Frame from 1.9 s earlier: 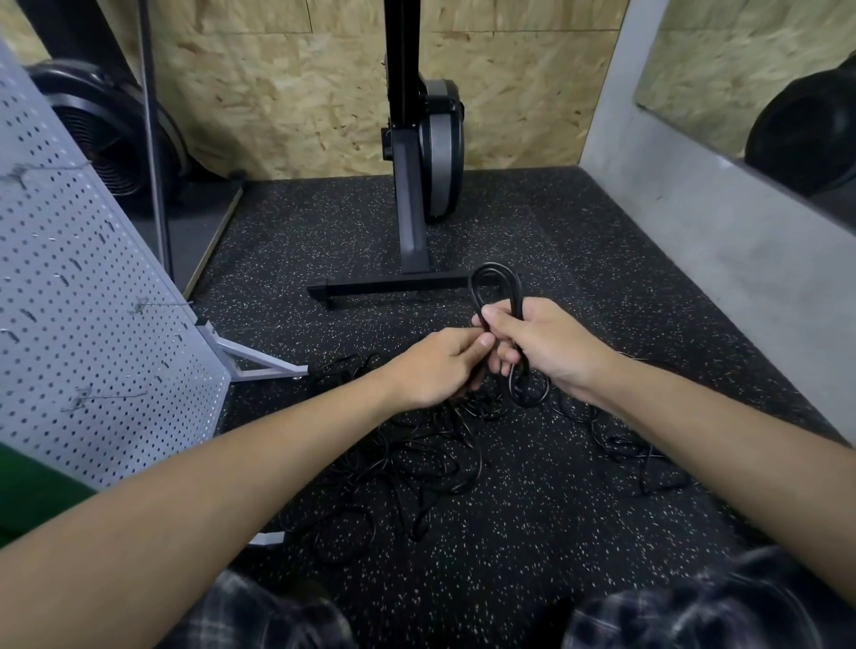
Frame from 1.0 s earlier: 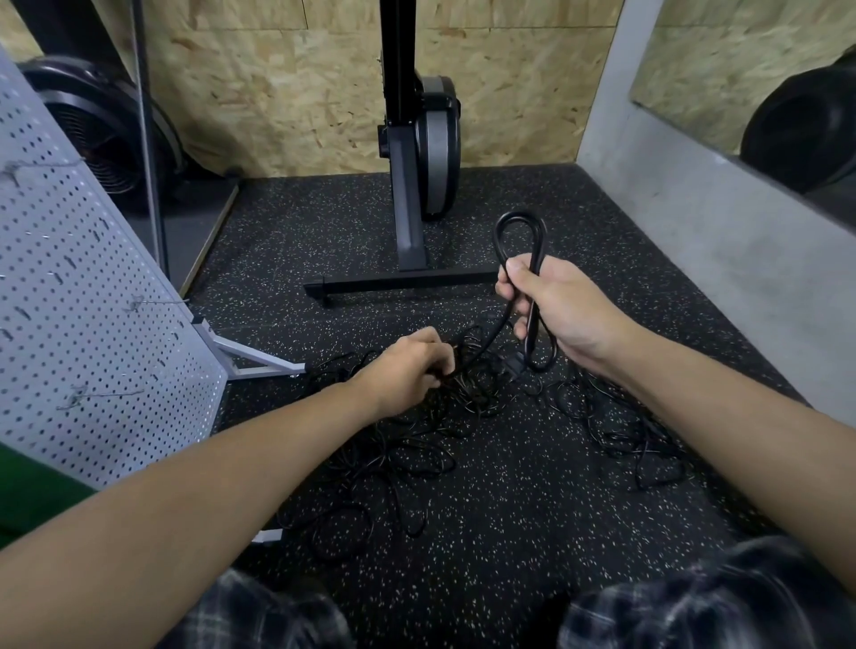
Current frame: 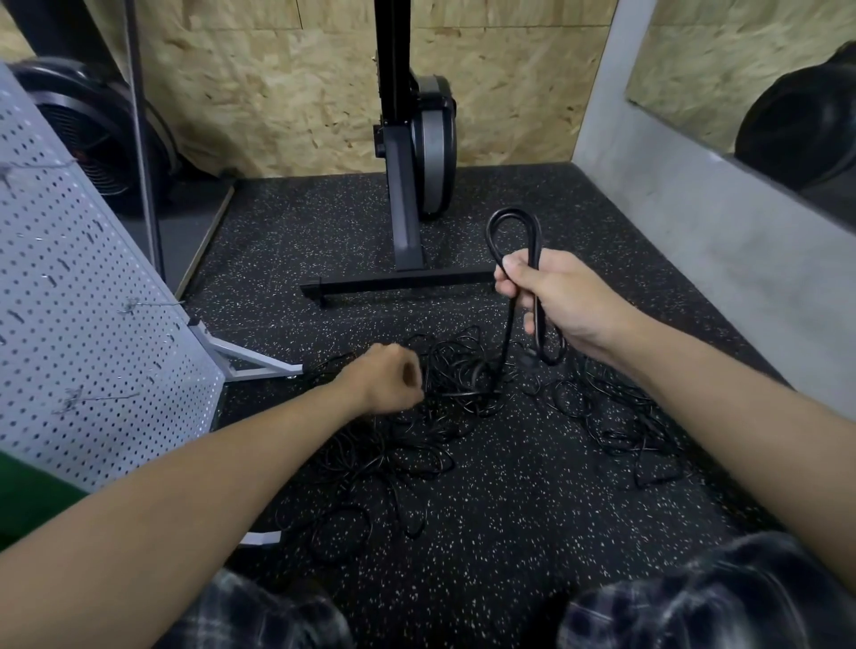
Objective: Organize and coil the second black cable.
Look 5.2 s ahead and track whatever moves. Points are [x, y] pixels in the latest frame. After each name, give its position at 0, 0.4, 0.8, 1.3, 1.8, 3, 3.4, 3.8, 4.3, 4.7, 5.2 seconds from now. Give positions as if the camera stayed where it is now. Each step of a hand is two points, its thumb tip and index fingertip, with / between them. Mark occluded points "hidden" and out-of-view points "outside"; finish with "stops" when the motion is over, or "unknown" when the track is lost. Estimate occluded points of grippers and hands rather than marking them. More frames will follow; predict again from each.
black power cable: [527, 288] [527, 288] [516, 297] [555, 287] [577, 284] [503, 360] [501, 360] [519, 340] [515, 329] [514, 328] [517, 316]
left hand: [414, 390]/[418, 391] [497, 324]/[504, 344] [497, 334]/[499, 357] [506, 360]/[501, 354] [499, 373]/[474, 388] [491, 354]/[467, 335] [470, 351]/[463, 334] [439, 314]/[423, 334] [454, 311]/[459, 306] [488, 335]/[478, 313] [495, 329]/[499, 342]
right hand: [502, 262]/[493, 282] [506, 261]/[490, 273] [495, 264]/[485, 275] [545, 251]/[534, 257] [573, 250]/[557, 256] [472, 373]/[488, 371] [480, 375]/[492, 392] [492, 343]/[501, 375] [483, 312]/[490, 343] [481, 304]/[476, 316] [485, 293]/[484, 305]

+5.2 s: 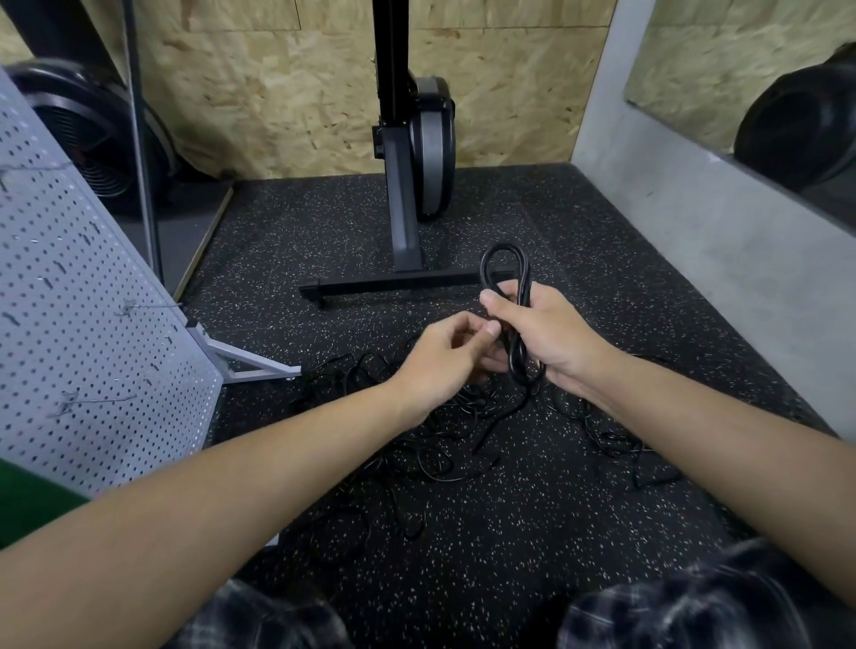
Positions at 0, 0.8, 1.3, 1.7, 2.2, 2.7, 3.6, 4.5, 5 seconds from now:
black power cable: [515, 318] [558, 291] [557, 304] [530, 328] [534, 333] [499, 362] [519, 347] [508, 342] [525, 320]
left hand: [493, 331]/[497, 344] [530, 370]/[527, 376] [523, 378]/[511, 378] [524, 384]/[467, 376] [476, 343]/[458, 358] [481, 339]/[453, 330] [425, 328]/[403, 353] [460, 321]/[455, 323] [499, 362]/[497, 394]
right hand: [483, 295]/[482, 307] [546, 257]/[543, 273] [529, 271]/[548, 301] [488, 310]/[524, 334] [485, 316]/[521, 338] [470, 394]/[471, 365] [499, 345]/[513, 359] [469, 352]/[476, 350] [490, 305]/[496, 319]

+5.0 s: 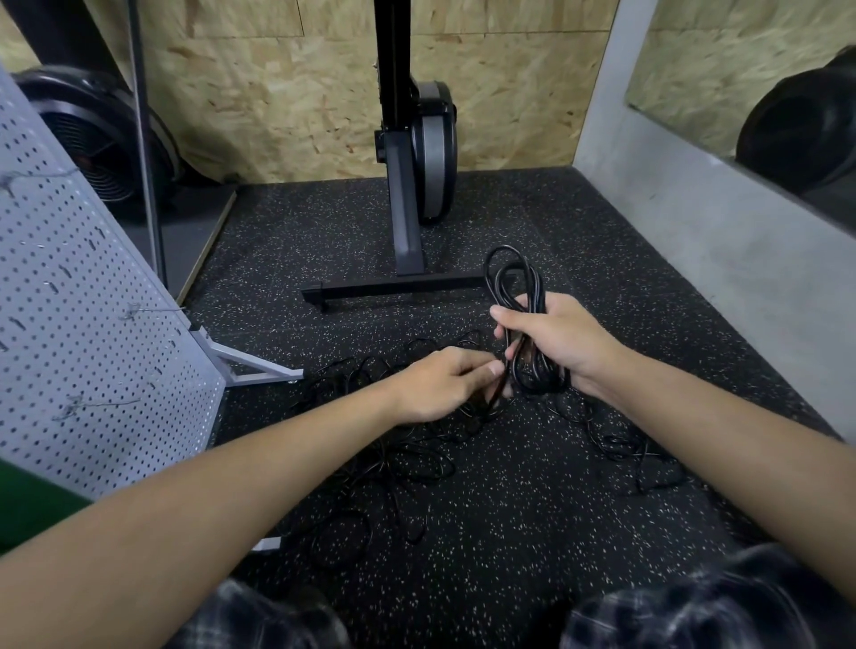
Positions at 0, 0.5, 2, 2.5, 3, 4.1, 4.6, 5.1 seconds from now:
black power cable: [526, 324] [527, 334] [516, 366] [542, 332] [529, 331] [508, 338] [488, 359] [534, 314]
left hand: [499, 366]/[498, 397] [524, 381]/[511, 412] [482, 350]/[454, 329] [425, 340]/[418, 357] [465, 322]/[466, 351] [442, 337]/[437, 351] [449, 363]/[450, 371] [515, 381]/[492, 386]
right hand: [491, 309]/[496, 323] [502, 312]/[509, 324] [484, 372]/[504, 385] [508, 320]/[503, 336] [497, 304]/[504, 334] [472, 349]/[461, 348] [463, 384]/[437, 377] [510, 322]/[538, 315]

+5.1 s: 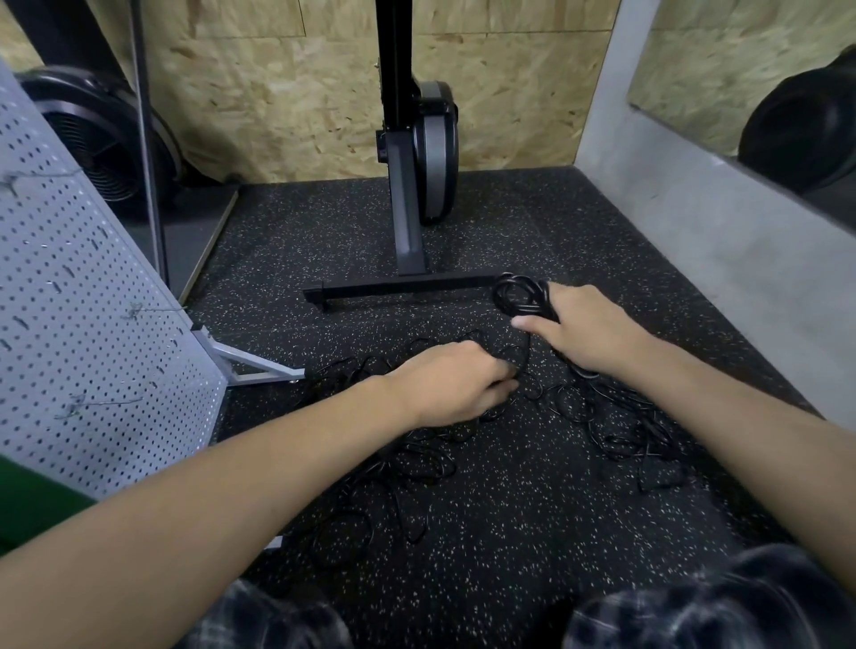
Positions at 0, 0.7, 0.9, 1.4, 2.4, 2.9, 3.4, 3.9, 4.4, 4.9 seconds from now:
black power cable: [535, 314] [500, 376] [485, 377] [480, 377] [448, 331] [507, 311] [460, 383] [483, 284] [507, 299] [492, 336]
left hand: [516, 381]/[493, 386] [512, 347]/[500, 344] [502, 346]/[482, 341] [486, 340]/[470, 345] [453, 327]/[459, 345] [481, 360]/[469, 385] [473, 321]/[453, 323] [469, 324]/[482, 349] [463, 331]/[487, 326] [474, 288]/[468, 281]
right hand: [511, 322]/[539, 315] [488, 401]/[524, 391] [472, 408]/[471, 395] [469, 408]/[457, 368] [463, 354]/[482, 319] [510, 328]/[528, 301] [476, 402]/[462, 366] [489, 304]/[500, 272] [514, 313]/[516, 278] [501, 357]/[485, 320]

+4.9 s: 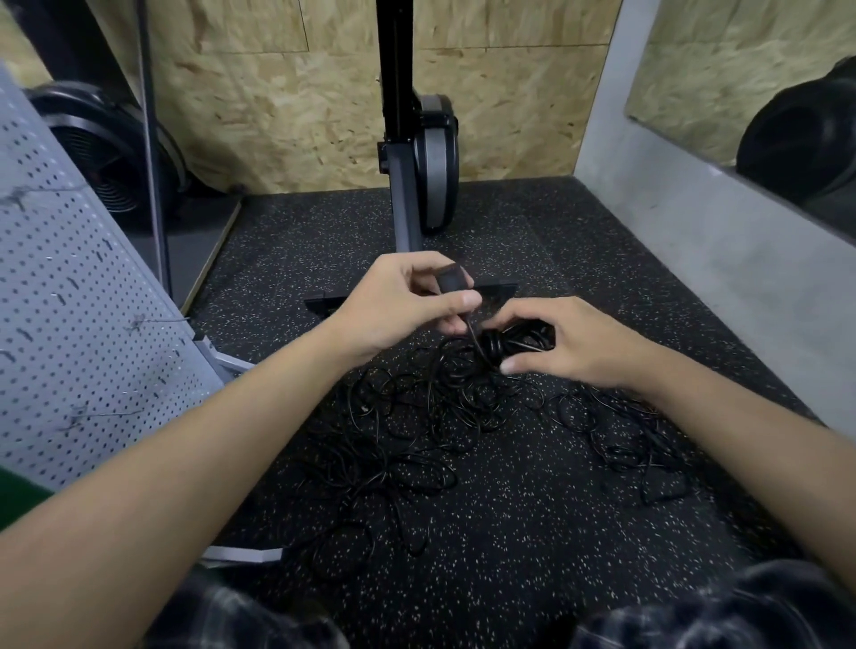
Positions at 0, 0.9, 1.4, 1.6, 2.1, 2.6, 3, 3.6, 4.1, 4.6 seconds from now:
black power cable: [492, 348] [478, 311] [487, 315] [482, 320] [488, 313] [489, 309] [495, 310] [485, 325] [487, 312] [484, 330]
left hand: [474, 300]/[468, 293] [435, 324]/[451, 326] [463, 305]/[467, 316] [452, 316]/[455, 330] [458, 321]/[444, 327] [466, 333]/[465, 327] [466, 332]/[468, 320] [451, 360]/[455, 342] [449, 311]/[440, 318] [446, 330]/[418, 337]
right hand: [501, 368]/[486, 332] [501, 333]/[487, 291] [501, 337]/[484, 296] [496, 344]/[480, 301] [501, 338]/[487, 296] [489, 309]/[488, 303] [494, 309]/[490, 298] [489, 327]/[485, 311] [496, 314]/[481, 306] [491, 354]/[497, 322]

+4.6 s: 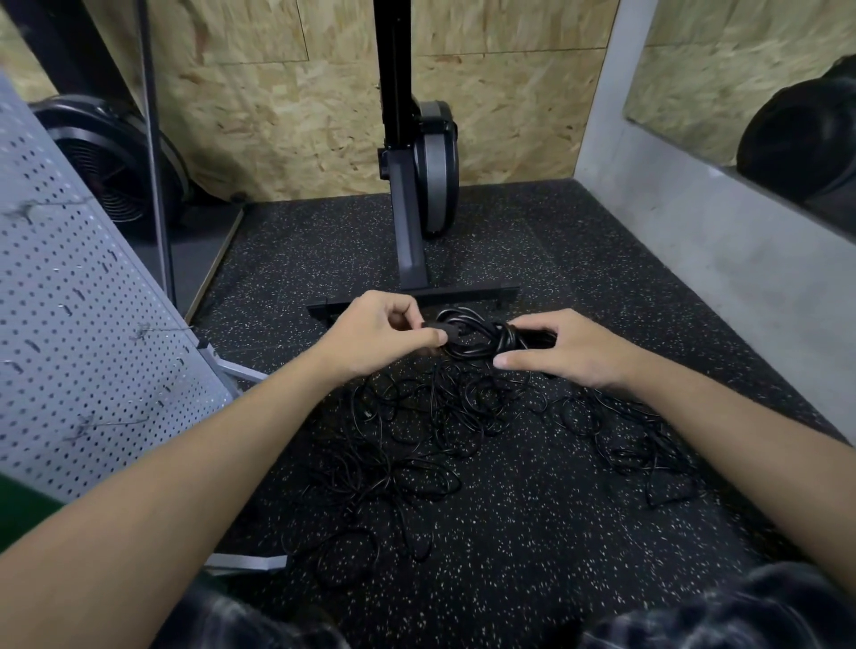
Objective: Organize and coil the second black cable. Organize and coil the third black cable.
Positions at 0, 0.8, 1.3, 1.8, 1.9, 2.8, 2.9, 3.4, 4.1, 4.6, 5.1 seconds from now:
black power cable: [484, 336] [310, 410] [242, 474] [253, 502] [253, 502] [287, 493] stops
tangled black power cable: [391, 475] [391, 475] [391, 475] [391, 475] [391, 475] [391, 475] [391, 475] [442, 483] [443, 463] [445, 417] [449, 425]
left hand: [447, 336]/[419, 343] [273, 424]/[273, 407] [236, 485]/[238, 491] [267, 515]/[257, 531] [262, 526]/[252, 538] [320, 513]/[342, 449] [326, 502]/[347, 451] [414, 501]/[417, 486] [428, 377]/[439, 391] [422, 361]/[427, 374] [412, 422]/[415, 392]
right hand: [492, 359]/[498, 327] [414, 461]/[382, 397] [347, 472]/[327, 420] [342, 472]/[326, 427] [342, 473]/[326, 427] [354, 461]/[338, 420] [361, 461]/[344, 421] [428, 466]/[412, 423] [458, 459]/[471, 455] [470, 393]/[490, 399] [478, 369]/[479, 374]

